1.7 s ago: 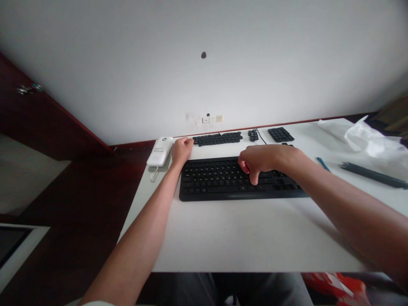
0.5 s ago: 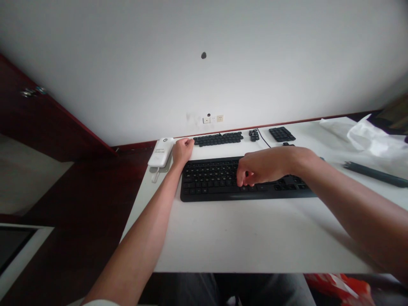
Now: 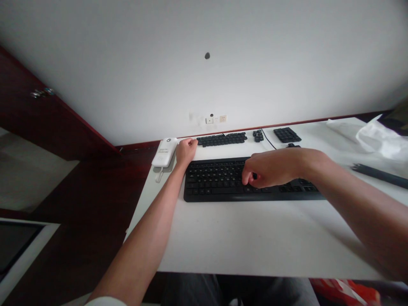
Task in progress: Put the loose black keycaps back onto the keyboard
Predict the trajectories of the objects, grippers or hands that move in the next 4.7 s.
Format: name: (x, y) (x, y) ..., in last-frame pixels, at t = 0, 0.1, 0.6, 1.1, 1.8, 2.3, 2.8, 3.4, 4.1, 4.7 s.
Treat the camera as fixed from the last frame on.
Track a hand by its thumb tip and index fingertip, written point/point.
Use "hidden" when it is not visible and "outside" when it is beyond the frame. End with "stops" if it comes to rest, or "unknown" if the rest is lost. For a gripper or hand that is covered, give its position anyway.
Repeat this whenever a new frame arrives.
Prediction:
right hand: (258, 185)/(245, 186) (258, 185)/(246, 187) (260, 185)/(245, 186) (260, 184)/(246, 188) (248, 181)/(228, 185) (241, 184)/(226, 189) (238, 184)/(226, 189) (214, 187)/(212, 191) (204, 191)/(208, 188) (203, 191)/(207, 189)

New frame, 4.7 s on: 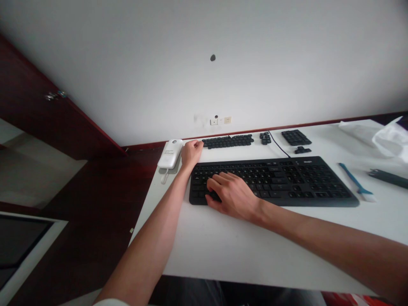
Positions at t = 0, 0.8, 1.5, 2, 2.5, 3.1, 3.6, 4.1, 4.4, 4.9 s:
small black keycap: hidden hidden hidden hidden (208, 150) (202, 146) (208, 181) (201, 179) (208, 183) (206, 182)
left hand: (200, 142)/(197, 150) (212, 148)/(214, 143) (214, 150)/(216, 144) (214, 150)/(216, 146) (211, 151)/(211, 149) (206, 147)/(208, 143) (208, 184)/(205, 182) (195, 181)/(204, 178) (201, 183)/(214, 179) (202, 184)/(209, 181)
right hand: (209, 194)/(213, 192) (200, 245)/(200, 245) (197, 247)/(199, 246) (196, 240)/(196, 241) (199, 237)/(196, 238) stops

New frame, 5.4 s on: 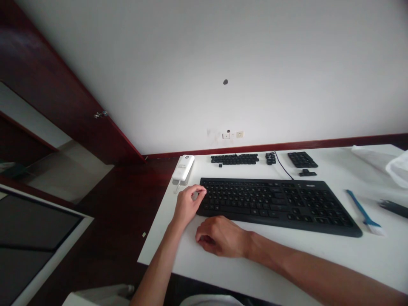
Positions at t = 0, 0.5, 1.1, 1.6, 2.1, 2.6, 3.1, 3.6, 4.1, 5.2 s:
left hand: (204, 191)/(206, 192) (208, 199)/(209, 201) (207, 194)/(209, 193) (209, 195)/(212, 195) (205, 197)/(210, 197) (199, 196)/(209, 198) (202, 198)/(209, 200) (203, 178)/(207, 176) (206, 168)/(208, 174) (207, 168)/(209, 174)
right hand: (205, 245)/(201, 247) (204, 244)/(201, 246) (204, 244)/(201, 246) (204, 244)/(200, 246) (202, 236)/(205, 239) (212, 203)/(212, 199) (211, 206)/(212, 202) (210, 207)/(208, 195) (209, 206)/(208, 190) (209, 207)/(208, 197)

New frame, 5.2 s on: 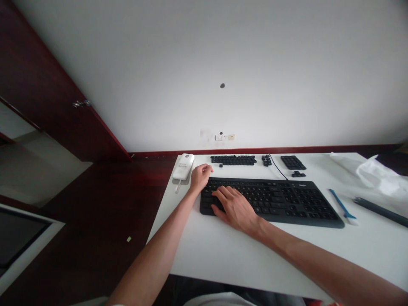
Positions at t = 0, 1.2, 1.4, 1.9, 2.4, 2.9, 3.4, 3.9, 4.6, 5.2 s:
small black keycap: (221, 166) (221, 166) (221, 166) (221, 166) (222, 169) (217, 177) (219, 190) (217, 194) hidden hidden
right hand: (214, 206)/(213, 196) (228, 178)/(223, 175) (227, 169)/(224, 167) (222, 167)/(221, 168) (223, 169)/(221, 171) (221, 180)/(215, 178) (223, 192)/(218, 191) (223, 194)/(217, 195) (221, 200)/(219, 193) (219, 199)/(213, 183)

